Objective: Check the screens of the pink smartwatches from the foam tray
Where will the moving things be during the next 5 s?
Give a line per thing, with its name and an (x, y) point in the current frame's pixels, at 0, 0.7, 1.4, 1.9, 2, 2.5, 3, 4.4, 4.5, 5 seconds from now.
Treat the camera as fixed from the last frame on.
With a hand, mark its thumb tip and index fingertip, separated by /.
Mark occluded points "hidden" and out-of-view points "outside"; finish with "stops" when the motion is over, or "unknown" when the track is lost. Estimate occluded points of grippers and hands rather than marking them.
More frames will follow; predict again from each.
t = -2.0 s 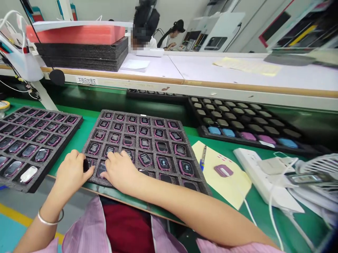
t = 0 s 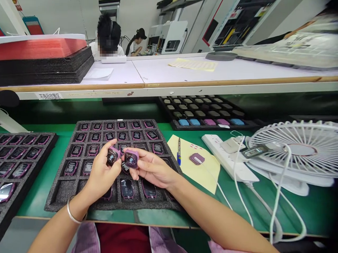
pink smartwatch: (112, 156) (115, 158) (115, 157) (115, 157) (115, 157) (113, 153) (119, 153) (119, 156) (118, 156) (121, 158)
pink smartwatch: (131, 160) (134, 158) (134, 158) (134, 159) (134, 159) (133, 156) (134, 152) (134, 156) stops
left hand: (119, 159)/(117, 140) (123, 162)/(119, 143) (123, 162)/(120, 142) (123, 161)/(120, 142) (123, 161)/(119, 142) (124, 156)/(118, 140) (117, 146)/(120, 142) (124, 157)/(118, 149) (123, 159)/(118, 148) (119, 152)/(120, 148)
right hand: (137, 162)/(124, 150) (141, 163)/(127, 149) (141, 163)/(127, 149) (141, 164)/(127, 150) (140, 164)/(127, 150) (139, 159)/(127, 146) (137, 149)/(130, 143) (132, 161)/(129, 147) (132, 162)/(129, 146) (133, 155)/(131, 149)

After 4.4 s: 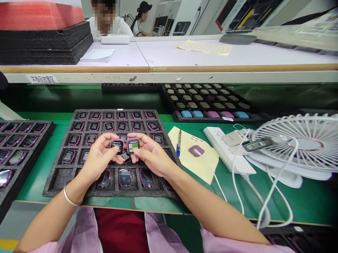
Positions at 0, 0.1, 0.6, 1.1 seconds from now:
left hand: (122, 147)/(116, 139) (121, 148)/(116, 138) (118, 142)/(119, 138) (121, 147)/(120, 139)

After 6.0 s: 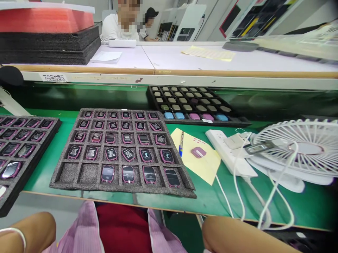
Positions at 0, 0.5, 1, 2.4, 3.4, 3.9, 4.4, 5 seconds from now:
pink smartwatch: hidden hidden (104, 152) (122, 140) (121, 132) (127, 83) outside (147, 14)
pink smartwatch: hidden hidden (162, 145) (139, 139) (141, 131) (155, 83) outside (195, 10)

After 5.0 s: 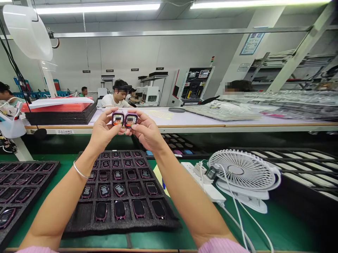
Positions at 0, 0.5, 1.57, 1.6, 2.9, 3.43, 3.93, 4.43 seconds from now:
pink smartwatch: (118, 119) (117, 123) (115, 134) (115, 139) (116, 179) (114, 178) (112, 178) (110, 178)
pink smartwatch: (131, 120) (129, 124) (127, 134) (127, 139) (127, 180) (127, 178) (133, 181) (141, 186)
left hand: (126, 126)/(118, 109) (123, 129)/(117, 112) (122, 140)/(115, 124) (122, 145)/(115, 128) (118, 180)/(116, 171) (117, 180)/(115, 168) unknown
right hand: (130, 127)/(128, 112) (129, 130)/(127, 116) (125, 139)/(123, 126) (125, 145)/(124, 130) (126, 182)/(122, 172) (126, 184)/(123, 170) unknown

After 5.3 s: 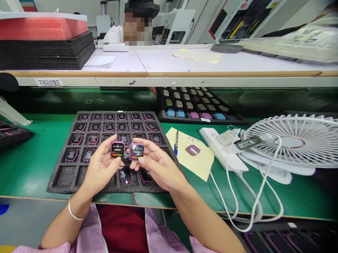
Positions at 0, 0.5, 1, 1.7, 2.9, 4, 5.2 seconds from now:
left hand: (123, 157)/(117, 136) (123, 159)/(118, 141) (122, 158)/(116, 141) (122, 158)/(118, 142) (123, 158)/(121, 147) (123, 159)/(121, 145) (122, 152)/(118, 150)

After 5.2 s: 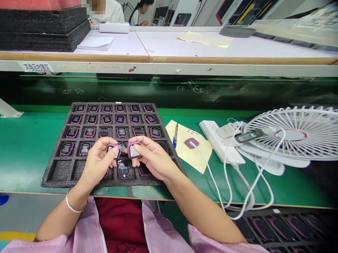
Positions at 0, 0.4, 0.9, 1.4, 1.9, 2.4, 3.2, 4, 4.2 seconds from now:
left hand: (120, 147)/(115, 144) (120, 153)/(117, 140) (118, 148)/(115, 141) (119, 154)/(116, 137) (118, 147)/(115, 136) (117, 145)/(115, 137) (118, 151)/(116, 135) (116, 148)/(116, 134) (115, 145)/(116, 135)
right hand: (131, 146)/(128, 142) (130, 155)/(129, 139) (131, 149)/(130, 143) (130, 156)/(131, 138) (130, 153)/(132, 140) (133, 145)/(130, 138) (132, 152)/(132, 139) (133, 150)/(129, 135) (133, 147)/(129, 135)

